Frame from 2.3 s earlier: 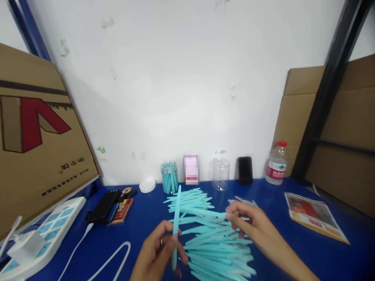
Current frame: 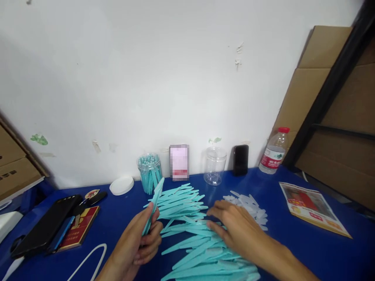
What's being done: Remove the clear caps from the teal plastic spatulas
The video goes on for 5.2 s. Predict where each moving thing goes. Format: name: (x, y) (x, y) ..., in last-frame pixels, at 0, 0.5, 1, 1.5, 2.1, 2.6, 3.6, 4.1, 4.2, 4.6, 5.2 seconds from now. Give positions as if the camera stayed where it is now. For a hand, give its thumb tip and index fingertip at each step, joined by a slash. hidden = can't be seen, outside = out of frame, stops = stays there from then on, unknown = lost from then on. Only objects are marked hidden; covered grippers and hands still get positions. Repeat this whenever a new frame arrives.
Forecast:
bunch of teal spatulas: (154, 205) (160, 208) (166, 204) (171, 209) (165, 206) (167, 207) (187, 240) (195, 243) (197, 242) (186, 232) (164, 209)
teal plastic spatula: hidden hidden hidden hidden (206, 226) (208, 232) (193, 238) (196, 250) (197, 249) hidden hidden
left hand: (156, 203)/(158, 225) (161, 208)/(164, 230) (165, 214)/(167, 223) (171, 217)/(176, 223) (169, 211)/(167, 224) (171, 213)/(171, 223) (189, 242)/(186, 234) unknown
right hand: (208, 219)/(208, 219) (212, 241)/(207, 242) (212, 240)/(210, 245) (216, 238)/(212, 244) (221, 221)/(218, 221) (228, 228)/(219, 231) (201, 222)/(207, 226) (201, 226)/(202, 228) (204, 221)/(204, 220) (206, 213)/(201, 214) (215, 231)/(211, 234)

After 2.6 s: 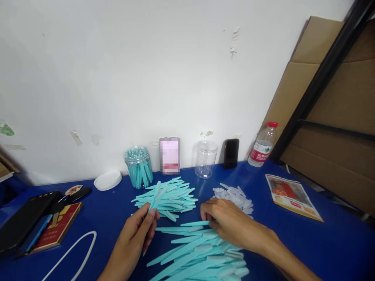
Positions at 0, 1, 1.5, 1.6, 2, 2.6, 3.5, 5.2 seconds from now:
bunch of teal spatulas: (154, 202) (173, 234) (181, 238) (183, 236) (173, 226) (151, 205) (157, 211) (186, 249)
teal plastic spatula: (196, 224) (180, 232) (182, 245) (183, 243) hidden hidden hidden hidden
teal plastic spatula: hidden hidden hidden hidden hidden (177, 226) (205, 225) hidden
left hand: (158, 209)/(159, 218) (175, 236)/(174, 228) unknown
right hand: (216, 219)/(207, 223) (188, 216)/(195, 219) (188, 220)/(189, 221) (192, 215)/(191, 214) (193, 207)/(189, 207) (203, 223)/(199, 226) (223, 216)/(214, 216) (188, 218)/(197, 235)

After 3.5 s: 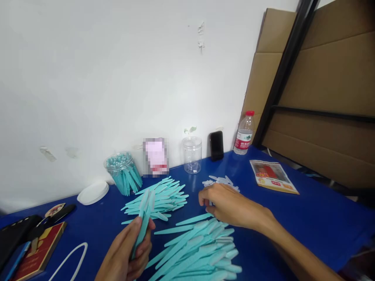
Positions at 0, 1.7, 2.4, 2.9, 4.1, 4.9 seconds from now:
bunch of teal spatulas: (144, 216) (174, 247) (160, 232) (151, 224) (153, 197) hidden
handful of clear caps: hidden hidden (220, 169) (215, 182) hidden hidden
right hand: (211, 207)/(203, 209) (174, 217)/(185, 232) (218, 161)/(223, 181) (212, 179)/(218, 184) (217, 173)/(219, 177) (217, 173)/(218, 178)

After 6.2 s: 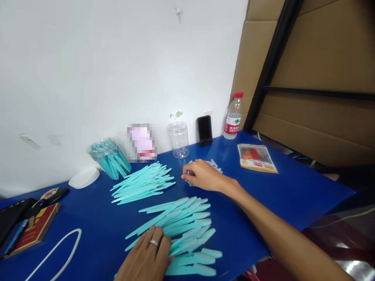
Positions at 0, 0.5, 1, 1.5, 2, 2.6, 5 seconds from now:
bunch of teal spatulas: hidden (162, 202) (136, 195) (146, 206) (151, 203) (147, 211) (149, 205)
left hand: (165, 252)/(170, 241) (156, 216)/(155, 214) (141, 201)/(144, 186) (151, 211)/(155, 204) (155, 209)/(165, 200) (157, 212)/(163, 212) unknown
right hand: (184, 176)/(187, 180) (185, 165)/(186, 169) (114, 171)/(116, 183) (140, 187)/(157, 199) (150, 178)/(164, 188) (147, 188)/(167, 198) (145, 185)/(161, 195)

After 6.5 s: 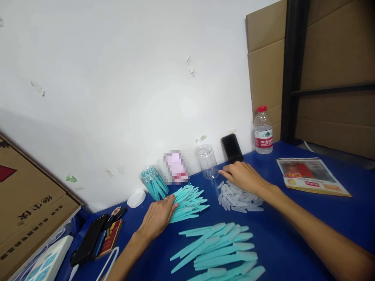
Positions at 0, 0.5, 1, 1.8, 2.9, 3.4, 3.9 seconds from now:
bunch of teal spatulas: hidden hidden hidden (216, 224) (179, 213) (144, 259) (143, 245)
left hand: (174, 204)/(173, 207) (174, 201)/(175, 194) outside/(203, 235) (213, 227)/(207, 227) (184, 224)/(184, 209) (162, 241)/(162, 260) (163, 233)/(156, 251)
right hand: (220, 171)/(229, 179) (221, 170)/(230, 178) (221, 174)/(227, 178) (219, 178)/(225, 182) (169, 196)/(166, 180) (126, 246)/(141, 244) (133, 225)/(140, 232)

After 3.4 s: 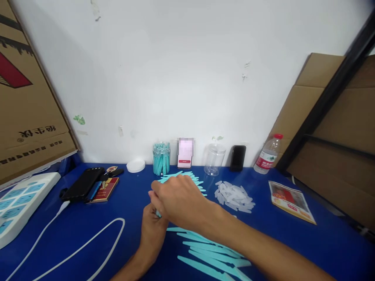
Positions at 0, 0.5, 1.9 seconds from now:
bunch of teal spatulas: (159, 211) (165, 199) (200, 198)
left hand: (174, 203)/(169, 218) (182, 197)/(170, 208) (208, 203)/(208, 208)
right hand: (152, 194)/(159, 198) (163, 180)/(165, 188) (204, 178)/(210, 193)

